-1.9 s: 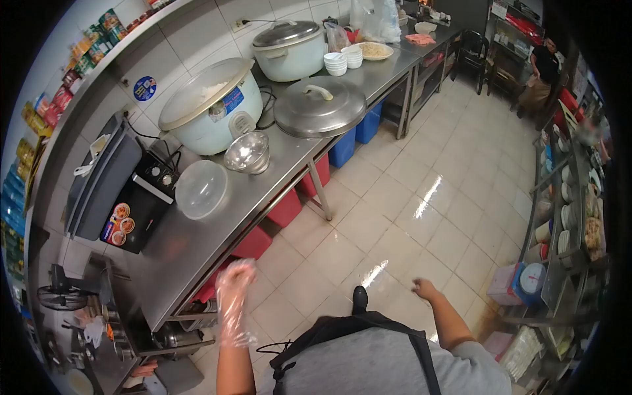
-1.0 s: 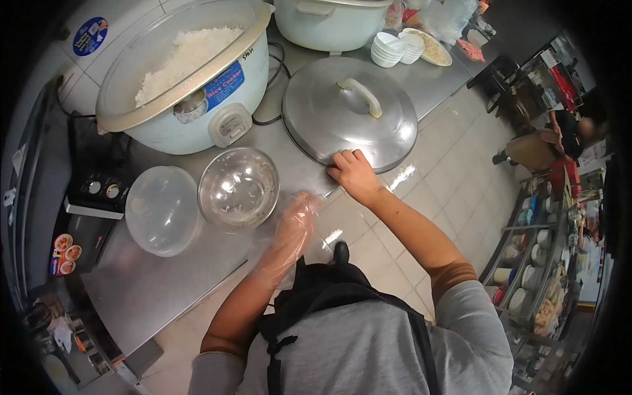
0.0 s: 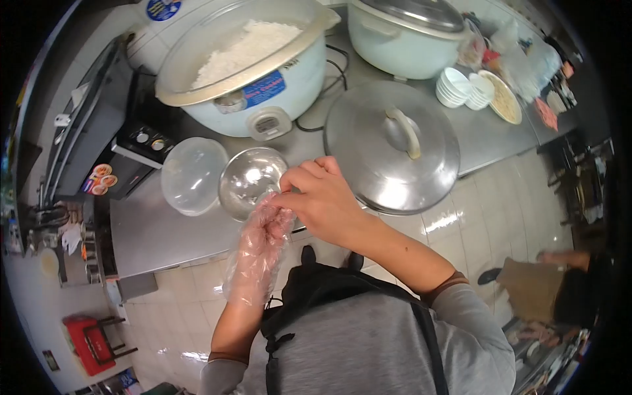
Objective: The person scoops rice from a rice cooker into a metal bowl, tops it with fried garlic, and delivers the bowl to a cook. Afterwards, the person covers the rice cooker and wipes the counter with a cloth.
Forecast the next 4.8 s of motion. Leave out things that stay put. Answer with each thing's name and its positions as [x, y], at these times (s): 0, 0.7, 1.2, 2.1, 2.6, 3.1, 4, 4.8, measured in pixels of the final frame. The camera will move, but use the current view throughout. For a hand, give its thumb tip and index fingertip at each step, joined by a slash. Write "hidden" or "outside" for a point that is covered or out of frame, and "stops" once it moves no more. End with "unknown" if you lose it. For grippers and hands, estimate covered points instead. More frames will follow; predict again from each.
stainless steel bowl: [254, 183] [255, 173] outside outside outside outside outside [249, 26]
portion of cooked white rice: hidden hidden hidden hidden [273, 49] [259, 43] [238, 38] [246, 27]
left hand: [271, 204]/[276, 196] [225, 174]/[227, 168] [215, 32]/[217, 33] [264, 33]/[259, 27] [263, 66]/[264, 37] [244, 50]/[245, 36] [237, 46]/[239, 40] [245, 14]/[239, 21]
right hand: [294, 207]/[279, 202] [278, 168]/[286, 159] outside outside outside outside outside [268, 12]/[279, 8]

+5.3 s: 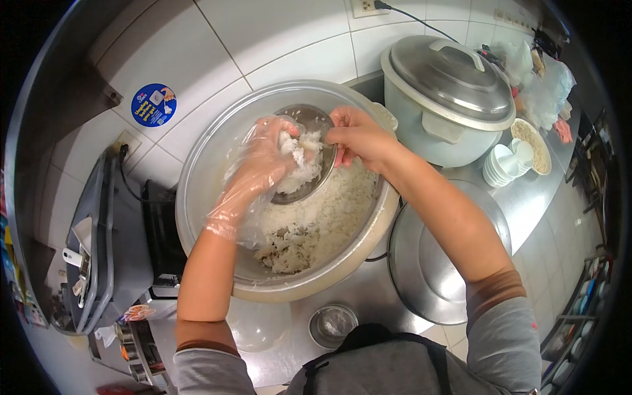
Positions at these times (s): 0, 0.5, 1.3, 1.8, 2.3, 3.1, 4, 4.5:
stainless steel bowl: [293, 154] [296, 150] [293, 149] [294, 156] [308, 103] [307, 131] [304, 151] [303, 150]
portion of cooked white rice: [298, 158] [311, 147] [297, 159] [303, 165] [308, 111] [313, 139] [312, 148] [308, 155]
left hand: [284, 153]/[289, 131] [322, 175]/[325, 156] [289, 121]/[257, 129] [299, 144]/[298, 126] [267, 145]/[265, 138] [249, 103]/[237, 99] [320, 151]/[330, 125] [309, 117]/[302, 112]
right hand: [324, 137]/[336, 131] [325, 134]/[336, 126] [325, 134]/[337, 125] [322, 137]/[330, 130] [346, 104]/[359, 100] [332, 122]/[346, 117] [331, 132]/[344, 124] [328, 131]/[340, 125]

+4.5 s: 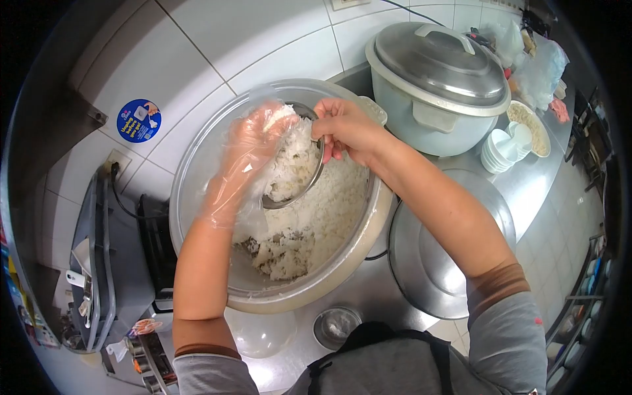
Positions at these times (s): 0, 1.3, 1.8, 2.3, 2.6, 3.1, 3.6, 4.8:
stainless steel bowl: [286, 155] [284, 162] [287, 159] [285, 150] [286, 138] [285, 141] [284, 145] [285, 154]
portion of cooked white rice: [292, 160] [296, 170] [292, 165] [288, 147] [290, 138] [288, 143] [287, 148] [292, 160]
left hand: [290, 120]/[283, 114] [310, 163]/[313, 140] [280, 139]/[274, 121] [290, 159]/[285, 112] [276, 176]/[276, 115] [274, 161]/[294, 129] [259, 111]/[252, 127] [296, 146]/[301, 129]
right hand: [311, 132]/[323, 125] [309, 138]/[321, 129] [312, 135]/[323, 126] [312, 126]/[327, 121] [317, 119]/[334, 114] [317, 117]/[335, 115] [314, 122]/[329, 117] [314, 127]/[322, 120]

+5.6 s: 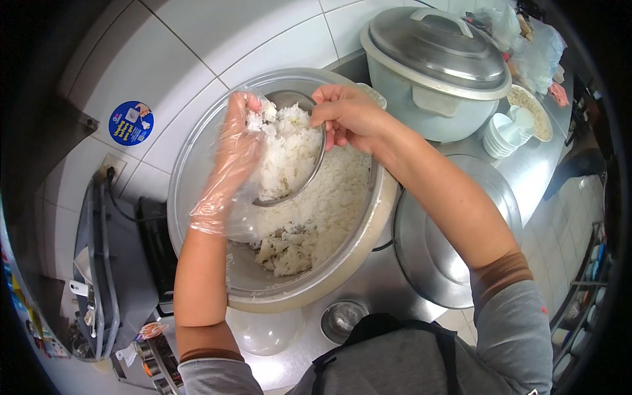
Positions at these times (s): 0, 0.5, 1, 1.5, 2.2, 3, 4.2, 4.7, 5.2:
stainless steel bowl: [282, 148] [280, 134] [275, 123] [283, 118] [286, 122] [287, 137] [284, 137] [280, 122] [279, 117]
portion of cooked white rice: [285, 151] [282, 136] [274, 127] [284, 121] [297, 116] [290, 140] [291, 141] [278, 125] [276, 120]
left hand: [266, 125]/[258, 112] [266, 138]/[261, 132] [231, 156]/[232, 147] [277, 121]/[287, 105] [314, 136]/[306, 97] [261, 101]/[255, 108] [298, 135]/[291, 124] [208, 142]/[206, 129] [255, 189]/[257, 180]
right hand: [308, 119]/[319, 111] [312, 111]/[328, 104] [316, 104]/[333, 99] [316, 101]/[333, 96] [318, 106]/[333, 99] [314, 114]/[326, 107] [314, 111]/[329, 105] [315, 101]/[332, 99] [317, 99]/[334, 97]

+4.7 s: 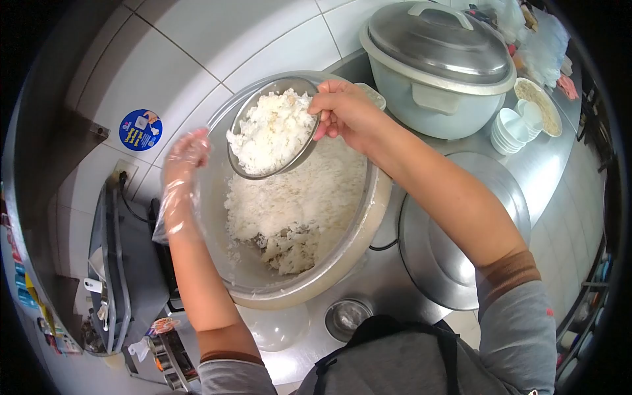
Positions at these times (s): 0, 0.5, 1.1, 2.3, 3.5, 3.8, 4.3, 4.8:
stainless steel bowl: [275, 128] [273, 124] [277, 130] [284, 145] [278, 147] [279, 157] [278, 158] [268, 132]
portion of cooked white rice: [273, 131] [270, 127] [276, 133] [281, 149] [273, 149] [278, 161] [278, 162] [264, 133]
left hand: [212, 148]/[210, 135] [261, 190]/[263, 181] [240, 153]/[230, 144] [263, 117]/[257, 115] [234, 151]/[235, 120] [252, 143]/[256, 128] [272, 121]/[276, 111] [225, 122]/[242, 123]
right hand: [308, 106]/[324, 102] [309, 104]/[325, 101] [306, 109]/[322, 103] [305, 121]/[318, 113] [307, 122]/[318, 114] [305, 129]/[314, 120] [302, 126]/[313, 116] [308, 105]/[320, 102]

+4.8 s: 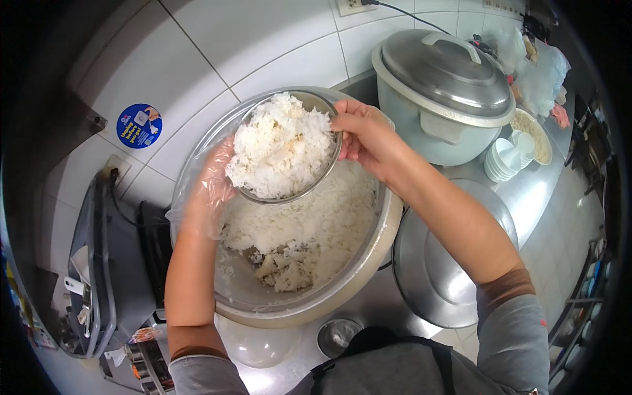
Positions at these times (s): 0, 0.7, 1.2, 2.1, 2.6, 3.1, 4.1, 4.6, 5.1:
stainless steel bowl: [286, 146] [306, 137] [307, 141] [297, 155] [298, 152] [290, 306] outside outside [390, 375]
portion of cooked white rice: [281, 146] [301, 136] [307, 139] [304, 153] [301, 150] [299, 311] outside outside [388, 375]
left hand: [236, 130]/[251, 132] [278, 173]/[277, 167] [293, 127]/[287, 109] [297, 134]/[305, 121] [267, 131]/[268, 125] [253, 324]/[264, 305] outside outside [308, 374]/[300, 366]
right hand: [331, 124]/[342, 122] [330, 155]/[325, 128] [328, 160]/[328, 130] [326, 167]/[322, 136] [329, 172]/[315, 137] [342, 334]/[288, 279] outside/[342, 393] outside/[353, 384] [419, 375]/[400, 359]

